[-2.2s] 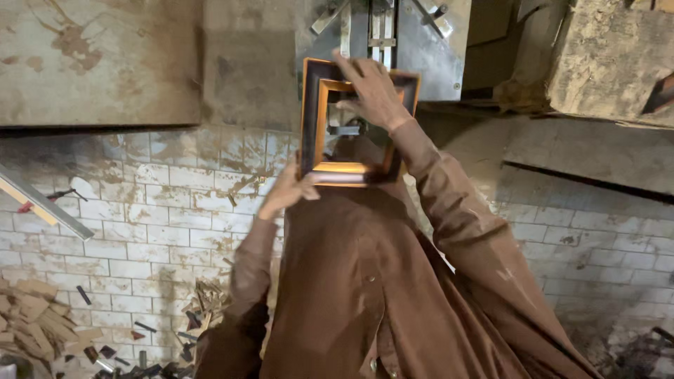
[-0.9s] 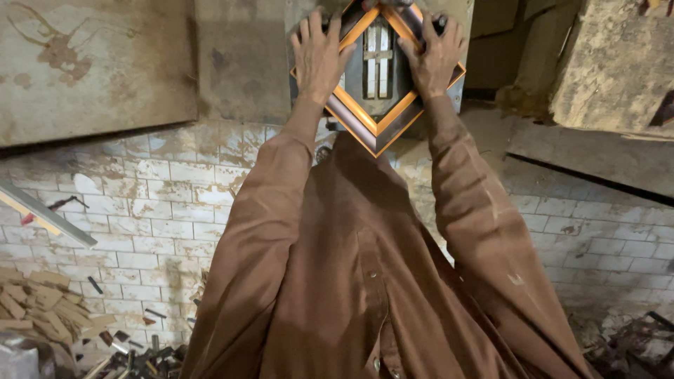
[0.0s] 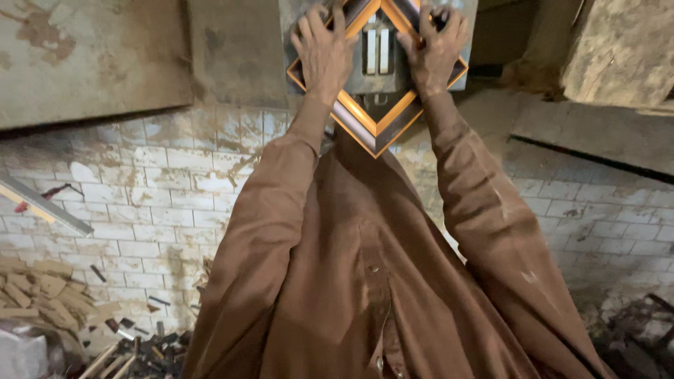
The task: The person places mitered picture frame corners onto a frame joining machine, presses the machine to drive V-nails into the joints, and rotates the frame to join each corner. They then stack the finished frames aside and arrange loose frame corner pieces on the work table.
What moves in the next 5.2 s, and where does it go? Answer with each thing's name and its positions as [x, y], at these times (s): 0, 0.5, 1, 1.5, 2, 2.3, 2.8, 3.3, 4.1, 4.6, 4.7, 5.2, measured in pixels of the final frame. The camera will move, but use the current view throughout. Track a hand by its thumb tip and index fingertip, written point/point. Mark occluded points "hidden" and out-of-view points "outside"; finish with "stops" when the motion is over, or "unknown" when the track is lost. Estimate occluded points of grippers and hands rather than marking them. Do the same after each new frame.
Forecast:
square dark picture frame with orange trim: [377, 68] [376, 67] [376, 68] [376, 67] [376, 58] [378, 37] [378, 41] [378, 43] [377, 40] [376, 47] [370, 55] [450, 84]
left hand: [355, 34]/outside [353, 38]/[334, 6] [352, 44]/[334, 12] [353, 44]/[333, 12] [354, 23]/outside [360, 2]/outside [344, 26]/[309, 17] [342, 31]/[309, 25] [342, 33]/[308, 30] [340, 101]/[298, 82] [350, 125]/[322, 106] [387, 152]/[376, 119]
right hand: [396, 35]/[422, 3] [398, 39]/[422, 10] [395, 40]/[420, 10] [396, 41]/[421, 12] [395, 23]/outside outside [392, 2]/outside [396, 12]/outside [393, 12]/outside [401, 24]/outside [400, 39]/[432, 9] [487, 120]/[527, 88]

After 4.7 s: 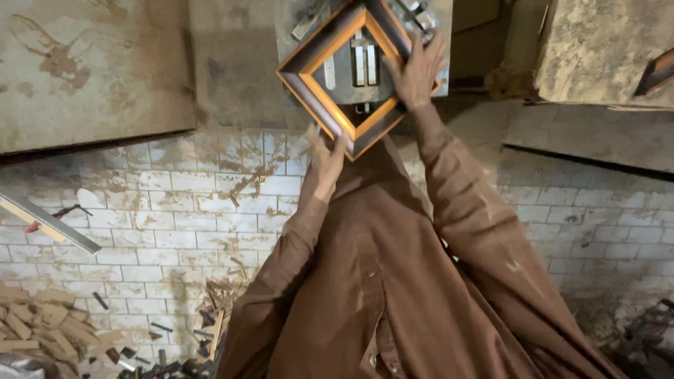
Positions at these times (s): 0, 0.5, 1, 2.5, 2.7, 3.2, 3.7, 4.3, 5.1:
square dark picture frame with orange trim: [358, 72] [431, 91] outside outside outside hidden hidden hidden hidden
L-shaped dark and orange frame corner piece: [656, 74] [656, 74] [656, 74] outside outside [382, 64] [295, 87] [305, 62] [304, 62]
L-shaped dark and orange frame corner piece: hidden outside outside outside outside [595, 85] [435, 87] [424, 61] [421, 55]
left hand: [344, 137]/[317, 120] [379, 157]/[367, 128] outside outside outside [410, 68]/[389, 25] [311, 84]/[277, 73] [324, 48]/[289, 42] [332, 42]/[311, 13]
right hand: [385, 57]/[411, 29] [468, 123]/[502, 92] outside outside outside [580, 72]/[607, 54] [422, 89]/[454, 63] [415, 56]/[442, 32] [397, 43]/[418, 11]

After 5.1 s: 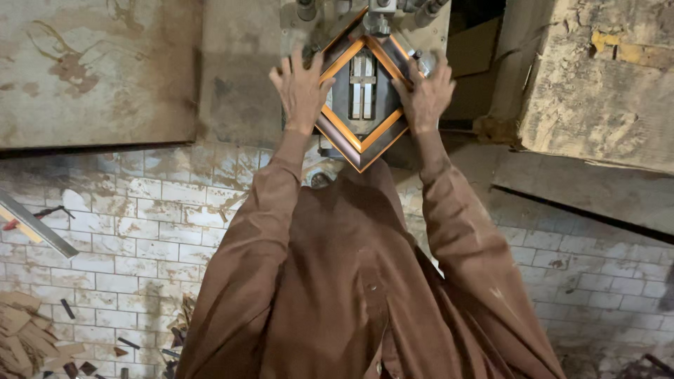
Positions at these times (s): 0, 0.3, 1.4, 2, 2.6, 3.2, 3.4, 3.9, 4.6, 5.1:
square dark picture frame with orange trim: hidden hidden [363, 113] [361, 117] [361, 118] [364, 99] stops
left hand: [334, 78]/[318, 51] [345, 69]/[330, 39] [345, 86]/[329, 61] [343, 92]/[328, 66] [344, 94]/[327, 68] [346, 74]/[329, 47] [348, 62]/[331, 35] [333, 81]/[304, 72] [333, 85]/[304, 78] [333, 85]/[304, 83]
right hand: [394, 84]/[414, 59] [381, 69]/[402, 42] [383, 92]/[400, 69] [381, 93]/[398, 72] [380, 97]/[398, 75] [382, 77]/[401, 54] [381, 68]/[402, 42] [380, 69]/[402, 46] [379, 72]/[400, 52] [378, 73]/[400, 55]

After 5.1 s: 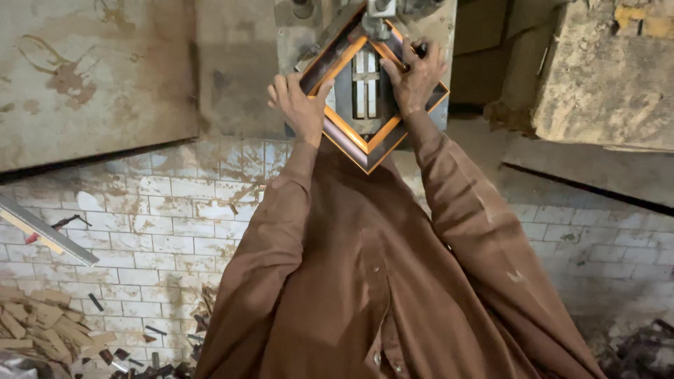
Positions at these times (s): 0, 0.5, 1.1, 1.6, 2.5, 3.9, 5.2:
square dark picture frame with orange trim: [366, 89] [367, 86] [355, 152] [366, 118] [366, 91] [366, 111] [367, 97]
left hand: [334, 81]/[303, 81] [330, 135]/[290, 119] [307, 193]/[303, 163] [326, 122]/[318, 101] [346, 65]/[327, 34] [345, 90]/[328, 64] [345, 72]/[329, 45]
right hand: [380, 64]/[404, 43] [380, 53]/[406, 27] [344, 124]/[356, 67] [404, 120]/[438, 102] unknown

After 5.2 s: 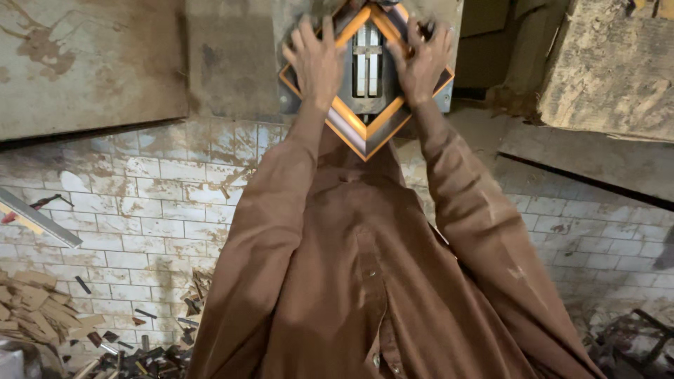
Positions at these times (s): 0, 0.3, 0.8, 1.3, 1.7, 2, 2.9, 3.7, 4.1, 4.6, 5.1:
square dark picture frame with orange trim: [366, 74] [367, 65] [365, 68] [366, 71] [366, 70] [367, 69] [353, 96] outside outside outside hidden
left hand: [343, 46]/[328, 15] [346, 35]/[323, 1] [333, 47]/[298, 38] [336, 53]/[298, 48] [337, 53]/[298, 52] [335, 54]/[299, 53] [337, 165]/[323, 139] outside outside outside outside
right hand: [383, 43]/[410, 14] [381, 31]/outside [383, 28]/[407, 8] [379, 33]/[406, 5] [379, 35]/[407, 8] [380, 40]/[405, 12] [398, 110]/[420, 90] outside outside outside outside

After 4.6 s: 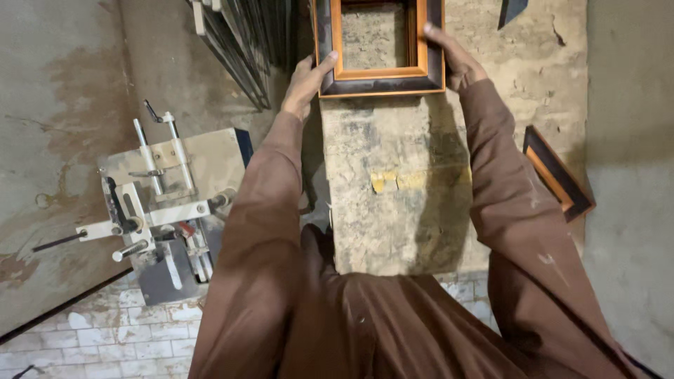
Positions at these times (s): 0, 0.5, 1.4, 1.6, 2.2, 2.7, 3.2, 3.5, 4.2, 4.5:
stack of square picture frames: [379, 40] [389, 88] [401, 151] [405, 145] [337, 224] [154, 335] [100, 306] [60, 246] outside outside
left hand: [338, 47]/[334, 46] [336, 114]/[322, 66] [337, 183]/[333, 128] [338, 178]/[336, 119] [255, 314]/[231, 256] outside/[128, 373] [51, 364]/[66, 336] [14, 288]/[41, 277] outside outside
right hand: [424, 25]/[414, 29] [419, 137]/[442, 87] [411, 192]/[418, 167] [410, 193]/[415, 170] [399, 243]/[400, 243] [173, 350]/[177, 306] [100, 317]/[116, 280] [29, 265]/[59, 228] outside/[23, 6] outside

